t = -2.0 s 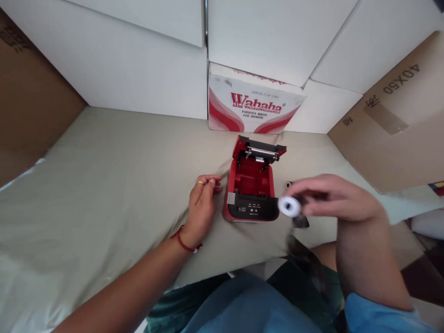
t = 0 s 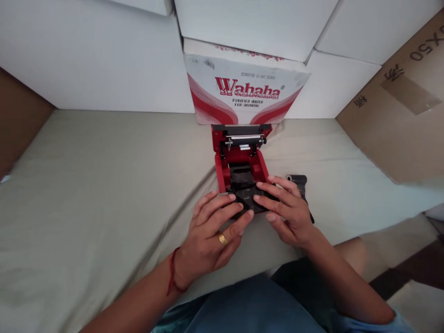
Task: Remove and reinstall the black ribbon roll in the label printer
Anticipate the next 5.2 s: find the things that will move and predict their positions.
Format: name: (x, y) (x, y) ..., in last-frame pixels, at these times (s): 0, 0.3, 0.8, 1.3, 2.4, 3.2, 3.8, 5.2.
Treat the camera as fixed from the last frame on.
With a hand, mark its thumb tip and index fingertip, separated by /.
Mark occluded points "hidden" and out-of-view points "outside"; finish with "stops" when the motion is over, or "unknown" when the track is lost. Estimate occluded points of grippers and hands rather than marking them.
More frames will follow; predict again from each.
black ribbon roll: (241, 174) (241, 174) (241, 174) (241, 174) (241, 174) (240, 174) (248, 177) (273, 189)
black ribbon roll: (298, 182) (298, 182) (298, 182) (298, 182) (298, 182) (298, 182) (298, 182) (338, 195)
left hand: (233, 226)/(255, 213) (233, 223)/(255, 211) (233, 223)/(255, 214) (230, 227)/(244, 208) (223, 197)/(201, 155) (226, 196)/(217, 163) stops
right hand: (264, 214)/(249, 200) (301, 164)/(277, 144) (279, 155)/(252, 146) (269, 187)/(252, 180) (273, 225)/(257, 214) (247, 167)/(241, 168) (254, 181)/(249, 177) (333, 203)/(313, 187)

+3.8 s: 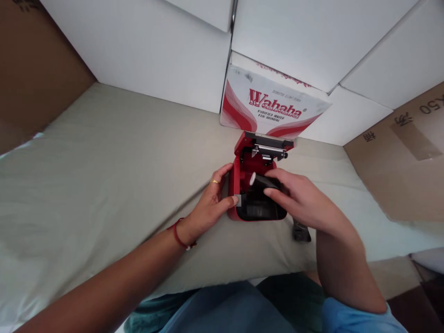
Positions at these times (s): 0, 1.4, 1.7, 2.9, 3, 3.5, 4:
black ribbon roll: (264, 183) (291, 200) stops
black ribbon roll: (300, 230) (347, 218) (259, 173) (254, 177) stops
left hand: (238, 197)/(234, 164) (238, 196)/(236, 165) (240, 196)/(236, 166) (236, 200)/(233, 169) (239, 213)/(243, 183) (245, 223)/(274, 219) (243, 223)/(269, 220)
right hand: (268, 188)/(262, 184) (340, 224)/(323, 206) (265, 178)/(257, 167) (268, 232)/(258, 215) (268, 235)/(258, 216) (304, 145)/(289, 129) (285, 196)/(269, 189)

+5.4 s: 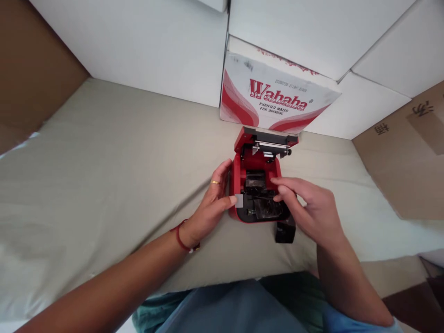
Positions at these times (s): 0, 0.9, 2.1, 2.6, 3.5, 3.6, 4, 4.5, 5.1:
black ribbon roll: (285, 228) (285, 228) (317, 198) (253, 176) (261, 206) stops
black ribbon roll: (255, 180) (330, 191) (326, 220) stops
left hand: (236, 197)/(231, 161) (225, 192)/(226, 191) (183, 230)/(196, 221) (255, 227)/(270, 209) (253, 232)/(275, 225) (254, 233)/(274, 226) (254, 235)/(274, 230) (237, 205)/(244, 189) (237, 199)/(235, 147)
right hand: (279, 188)/(266, 184) (329, 196)/(319, 185) (314, 212)/(302, 195) (260, 175)/(250, 167) (299, 130)/(283, 127) (295, 133)/(276, 133) (288, 179)/(265, 172) (276, 199)/(261, 187) (277, 239)/(268, 222)

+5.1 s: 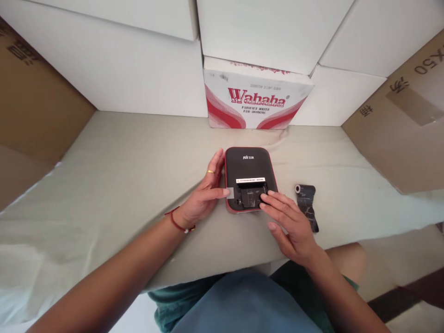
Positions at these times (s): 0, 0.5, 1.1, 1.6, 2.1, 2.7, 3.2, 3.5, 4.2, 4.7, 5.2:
black ribbon roll: (250, 196) (250, 196) (248, 170) (307, 181) (279, 187) stops
black ribbon roll: (305, 192) (305, 192) (305, 192) (305, 192) (306, 190) (305, 200) (249, 166) (248, 167) (246, 171) stops
left hand: (230, 192)/(224, 147) (234, 193)/(227, 152) (235, 193)/(231, 154) (233, 193)/(231, 154) (232, 192)/(229, 155) (233, 192)/(231, 154) (233, 191)/(231, 154) (233, 192)/(231, 155) (233, 192)/(230, 154) (241, 215)/(254, 195) (244, 211)/(262, 207)
right hand: (270, 222)/(257, 207) (274, 201)/(262, 203) (256, 171)/(251, 166) (306, 182)/(309, 177) (308, 185)/(305, 183) (306, 209)/(291, 199) (253, 169)/(247, 161) (250, 170)/(242, 163) (260, 223)/(243, 208) (265, 230)/(252, 206) (280, 131)/(266, 124)

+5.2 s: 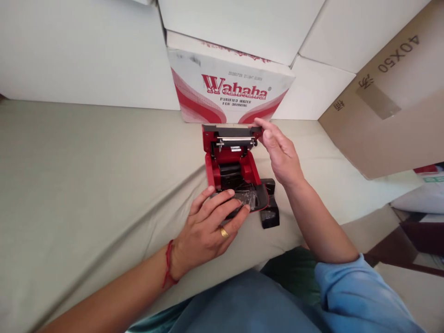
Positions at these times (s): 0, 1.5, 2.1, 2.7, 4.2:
black ribbon roll: (268, 189) (268, 189) (268, 189) (268, 189) (326, 187)
black ribbon roll: (230, 171) (230, 171) (230, 171) (232, 173) (284, 189)
left hand: (231, 217)/(250, 211) (211, 195)/(223, 181) (218, 200)/(201, 151) (217, 198)/(209, 156) (216, 197)/(210, 155)
right hand: (265, 127)/(249, 119) (269, 202)/(240, 195) (263, 224)/(245, 212) (240, 173)/(235, 172) (302, 184)/(293, 169)

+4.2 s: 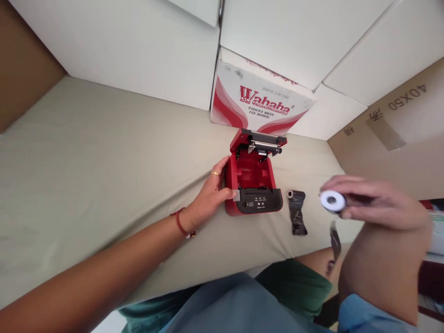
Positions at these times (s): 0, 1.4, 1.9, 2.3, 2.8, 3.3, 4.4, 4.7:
black ribbon roll: (337, 201) (253, 176) (253, 176) (253, 176) (253, 176) (253, 176) (253, 176) (248, 176)
left hand: (235, 193)/(233, 155) (234, 188)/(231, 155) (245, 216)/(262, 208) (244, 213)/(260, 210) (237, 211)/(253, 191) (227, 189)/(244, 182) (236, 194)/(231, 153) (234, 195)/(231, 155)
right hand: (315, 194)/(308, 180) (256, 229)/(246, 205) (302, 164)/(297, 141) (290, 148)/(265, 151) (273, 191)/(259, 179) (279, 192)/(260, 184) (277, 181)/(265, 179) (255, 175)/(247, 174)

